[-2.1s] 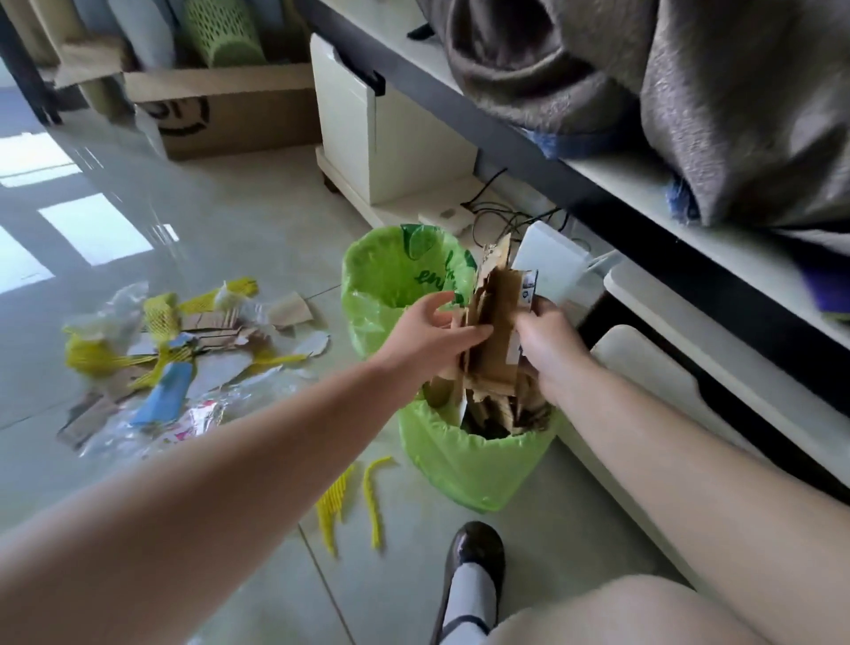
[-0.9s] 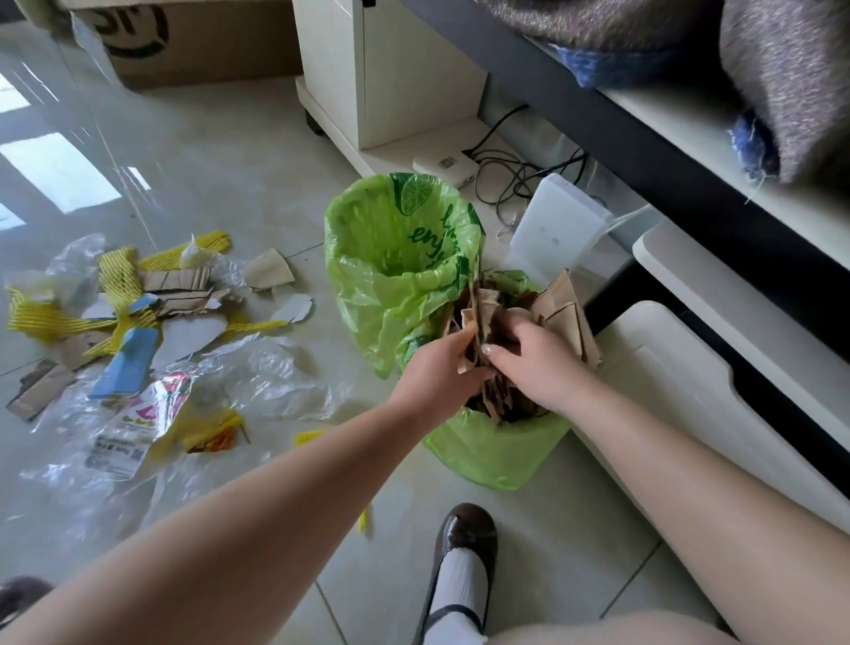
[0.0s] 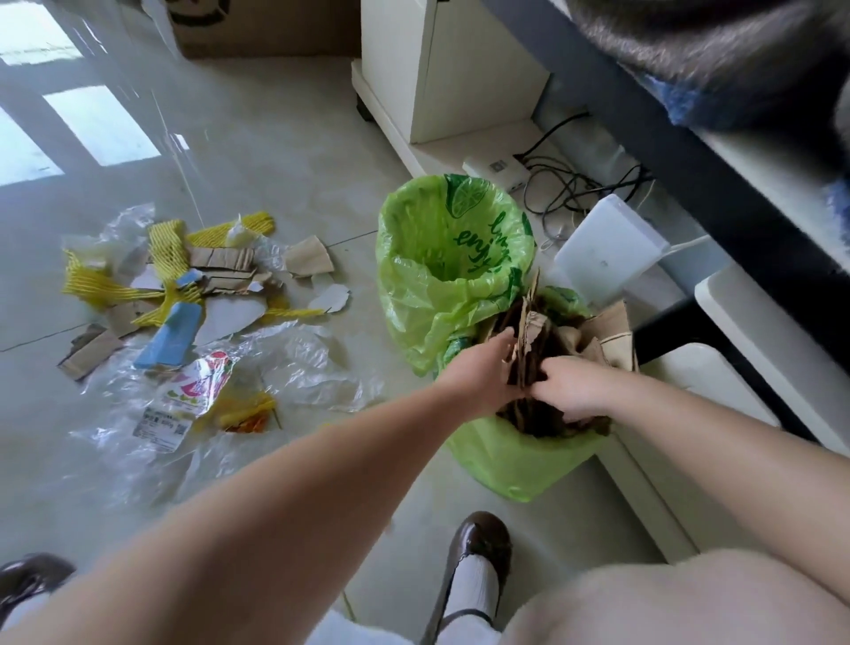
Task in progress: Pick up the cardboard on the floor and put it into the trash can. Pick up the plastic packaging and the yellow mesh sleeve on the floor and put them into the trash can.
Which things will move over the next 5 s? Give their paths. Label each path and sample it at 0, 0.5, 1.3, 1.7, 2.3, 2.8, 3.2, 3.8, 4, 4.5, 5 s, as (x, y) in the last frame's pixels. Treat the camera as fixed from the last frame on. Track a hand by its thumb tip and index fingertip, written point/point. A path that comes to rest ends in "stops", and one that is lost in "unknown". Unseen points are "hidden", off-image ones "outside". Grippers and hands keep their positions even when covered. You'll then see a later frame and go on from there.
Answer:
clear plastic package with red and pink label: (186, 399) (186, 399) (186, 399) (198, 401) (182, 231) (326, 127) (462, 166) (460, 220) (454, 224) (432, 238) (432, 238)
left hand: (523, 389)/(513, 328) (215, 324)/(221, 293) (221, 374)/(202, 345) (220, 366)/(226, 346) (188, 197)/(173, 167) (366, 192)/(343, 136) (434, 206)/(436, 197) (442, 269)/(449, 205) (433, 273)/(440, 228) (415, 263)/(409, 201) (305, 438)/(298, 381)
right hand: (532, 384)/(541, 398) (332, 373)/(324, 356) (259, 374)/(260, 326) (250, 365)/(248, 364) (216, 251)/(229, 221) (332, 162)/(384, 133) (462, 144)/(465, 129) (465, 269)/(450, 224) (457, 286)/(448, 240) (458, 266)/(466, 232) (344, 424)/(336, 397)

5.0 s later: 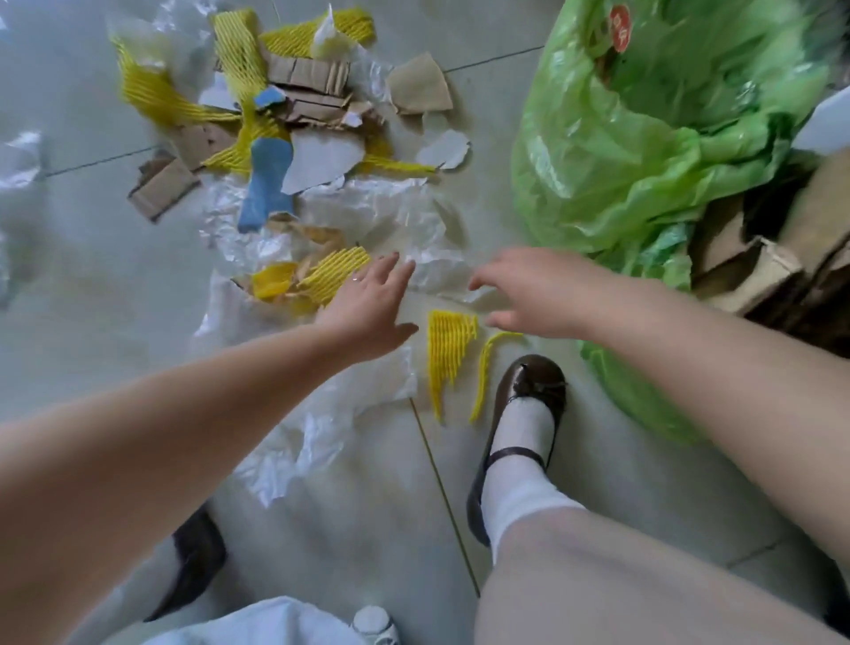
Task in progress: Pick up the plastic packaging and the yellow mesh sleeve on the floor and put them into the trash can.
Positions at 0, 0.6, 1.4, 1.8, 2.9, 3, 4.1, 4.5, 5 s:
thin yellow mesh strip: (483, 370) (465, 381) (420, 366) (410, 275) (407, 188) (427, 126) (583, 113) (620, 110) (660, 37)
triangular yellow mesh piece: (449, 346) (449, 346) (425, 357) (420, 262) (453, 260) (475, 229) (675, 105) (696, 97) (729, 85)
bunch of yellow mesh and plastic wrap: (316, 277) (316, 277) (318, 264) (340, 258) (321, 203) (329, 150) (697, 20) (606, 135) (655, 90)
crumpled clear plastic film: (405, 226) (405, 226) (405, 226) (405, 226) (420, 271) (437, 157) hidden hidden hidden
small orange and yellow wrapper scrap: (357, 311) (357, 311) (357, 311) (366, 311) (365, 245) (372, 209) hidden hidden (419, 264)
left hand: (420, 325)/(412, 253) (325, 369)/(384, 352) (298, 318)/(287, 299) (327, 283)/(327, 255) (307, 193)/(317, 160) (312, 137)/(323, 91) (643, 118)/(675, 4) (601, 177)/(597, 142) (650, 69)/outside
right hand: (483, 319)/(468, 282) (500, 351)/(497, 337) (449, 339)/(438, 338) (428, 270)/(423, 254) (433, 233)/(445, 222) (452, 187)/(468, 174) (690, 120)/(679, 93) (650, 158)/(627, 126) (733, 96)/(731, 43)

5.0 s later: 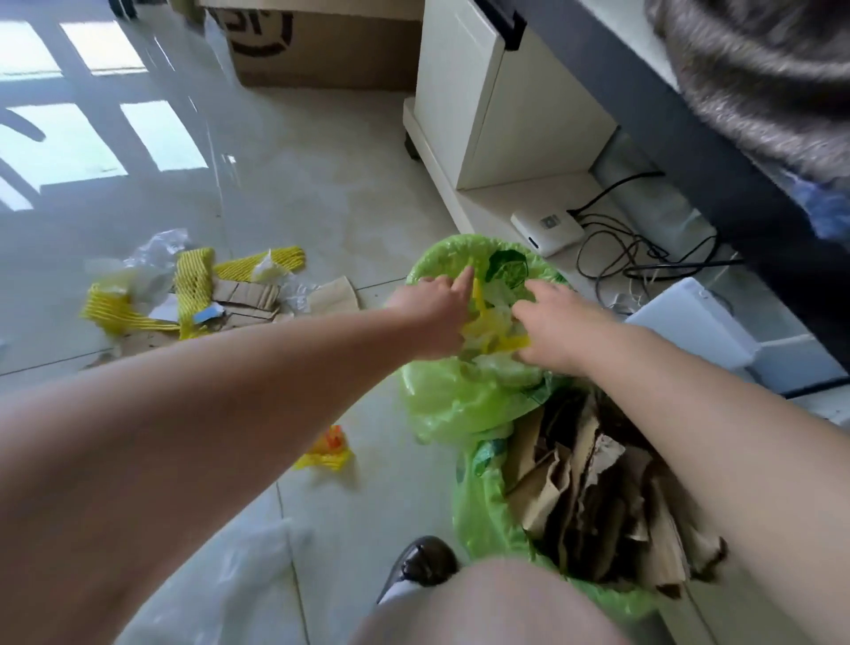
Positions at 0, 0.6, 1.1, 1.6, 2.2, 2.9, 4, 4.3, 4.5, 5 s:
small orange and yellow wrapper scrap: (325, 450) (325, 450) (325, 450) (300, 443) (275, 595) (192, 481) (208, 403) (175, 330) (187, 303) (214, 294)
large translucent plastic bag: (226, 585) (226, 585) (226, 585) (156, 572) (176, 582) (134, 492) outside outside outside outside
crinkled clear plastic piece: (126, 434) (126, 434) (126, 434) (126, 434) (126, 434) (126, 434) (148, 416) (113, 359) (130, 326) (163, 312)
yellow mesh sleeve: (194, 283) (194, 283) (194, 283) (194, 283) (194, 283) (194, 283) (194, 283) (194, 283) (194, 283) (210, 325)
left hand: (456, 331)/(470, 251) (142, 517)/(138, 451) (152, 602)/(183, 531) (96, 530)/(125, 517) outside/(141, 582) (112, 461)/(126, 452) outside outside outside outside
right hand: (510, 351)/(511, 312) (284, 477)/(281, 431) (298, 482)/(292, 435) (284, 455)/(276, 429) (284, 590)/(248, 567) (167, 481)/(163, 469) (179, 403)/(175, 389) (139, 340)/(149, 324) (147, 313)/(164, 297) (190, 301)/(196, 291)

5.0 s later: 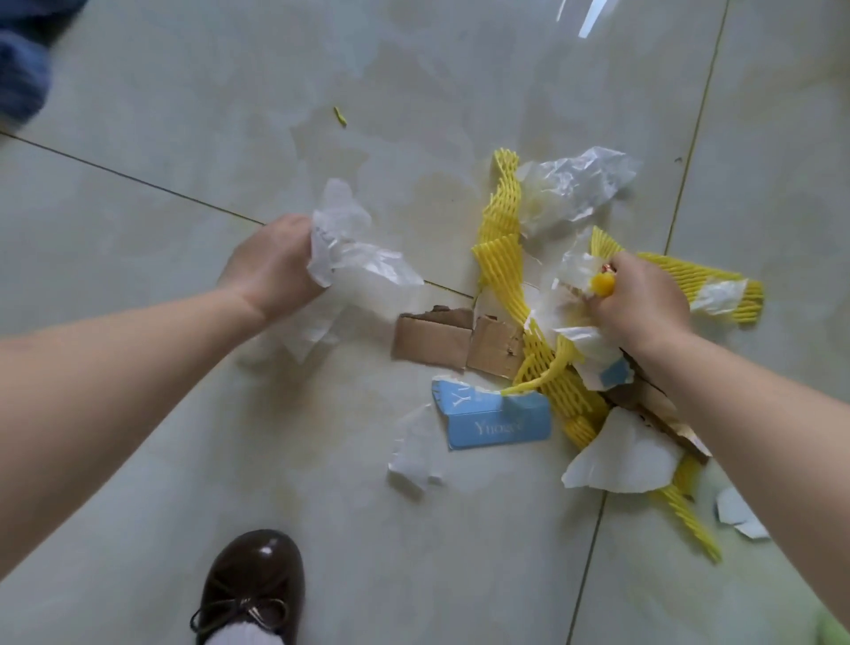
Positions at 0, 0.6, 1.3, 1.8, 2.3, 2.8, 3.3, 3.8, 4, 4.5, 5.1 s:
small orange and yellow wrapper scrap: (604, 282) outside outside hidden hidden hidden hidden hidden hidden hidden hidden
large translucent plastic bag: (339, 259) (641, 299) outside outside outside outside outside outside hidden hidden hidden
crinkled clear plastic piece: (568, 299) (724, 363) outside outside outside hidden hidden hidden hidden hidden hidden
twisted clear plastic scrap: (359, 273) (619, 315) outside hidden hidden hidden hidden hidden hidden hidden hidden
corrugated cardboard strip: (681, 356) (681, 356) (681, 356) (681, 356) (681, 356) (681, 356) (681, 356) (669, 349) (664, 347) (705, 332) (690, 378)
tan square cardboard piece: (774, 422) (774, 422) (774, 422) (774, 422) (774, 422) (774, 422) (774, 422) (774, 412) (760, 409) (843, 439) (727, 442)
yellow mesh sleeve: (578, 326) (653, 460) (583, 419) (542, 395) stops
left hand: (328, 253)/(328, 238) (634, 305)/(663, 227) outside outside outside unknown
right hand: (591, 290)/(605, 279) (843, 445)/outside outside outside outside unknown

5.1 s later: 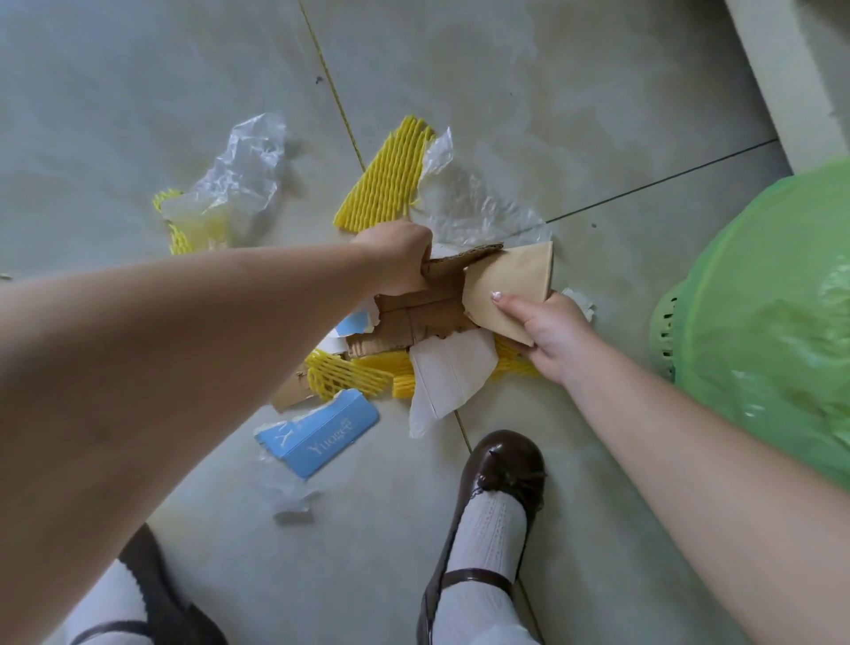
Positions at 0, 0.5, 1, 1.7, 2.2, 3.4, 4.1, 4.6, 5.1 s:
corrugated cardboard strip: (445, 263) (430, 237) (331, 196) (261, 379) (255, 369) (232, 492) (248, 540) (248, 520) (178, 374)
tan square cardboard piece: (507, 289) (534, 261) (526, 260) (384, 397) (329, 437) (427, 260) (350, 293) (345, 279) (454, 205)
blue carton piece: (319, 432) (319, 432) (319, 432) (319, 432) (285, 451) (390, 216) (324, 259) (320, 239) (495, 92)
long torn brown cardboard piece: (418, 326) (445, 305) (429, 286) (322, 481) (371, 508) (325, 284) (301, 373) (294, 365) (288, 288)
small folded brown cardboard piece: (231, 392) (231, 392) (231, 392) (231, 392) (205, 457) (155, 534) hidden hidden (152, 492)
white torn card piece: hidden hidden (371, 301) (371, 301) (371, 301) (371, 301) (371, 301) (319, 297) (378, 151)
left hand: (426, 278)/(419, 262) (438, 258)/(429, 246) (351, 234)/(346, 194) (238, 413)/(243, 381) (230, 394)/(230, 368) (209, 514)/(227, 480) (204, 550)/(228, 520) (205, 541)/(225, 511) (194, 437)/(205, 391)
right hand: (487, 294)/(503, 289) (516, 265)/(522, 258) (510, 256)/(514, 250) (364, 420)/(376, 392) (338, 446)/(324, 415) (405, 268)/(415, 256) (341, 311)/(372, 280) (337, 298)/(359, 267) (413, 239)/(458, 200)

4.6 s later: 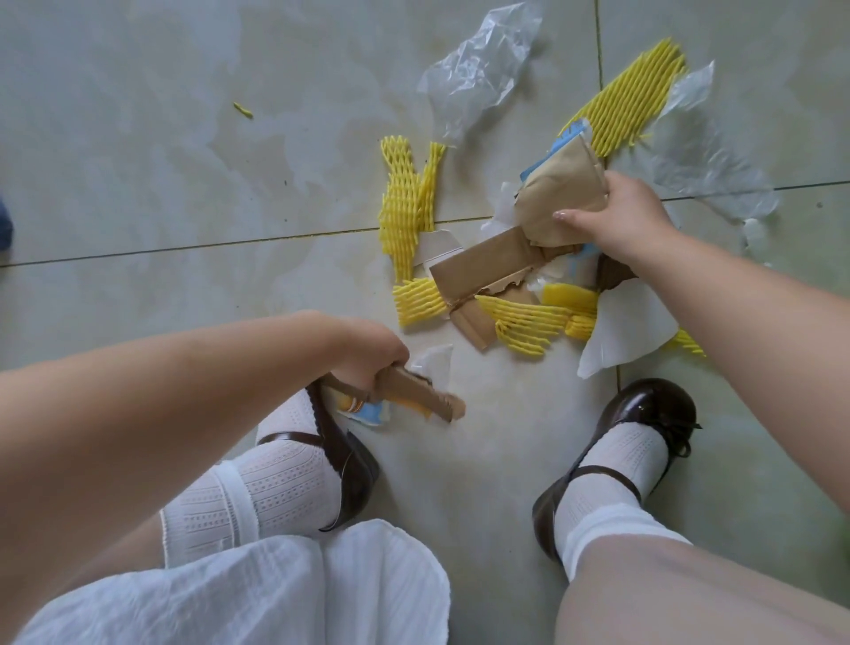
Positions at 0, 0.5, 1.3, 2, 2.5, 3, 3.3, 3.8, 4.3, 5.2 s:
corrugated cardboard strip: (412, 390) (477, 226) hidden outside outside outside outside outside outside hidden
tan square cardboard piece: (560, 194) outside hidden outside outside outside outside outside outside hidden
blue carton piece: (558, 146) outside hidden hidden outside outside outside outside outside hidden
long torn brown cardboard piece: (485, 265) (660, 150) hidden hidden hidden hidden hidden hidden hidden hidden
white torn card piece: (505, 210) (760, 47) hidden outside hidden hidden hidden hidden hidden hidden
left hand: (382, 394)/(394, 376) (472, 288)/(479, 252) unknown
right hand: (555, 209)/(574, 186) (831, 135)/outside unknown

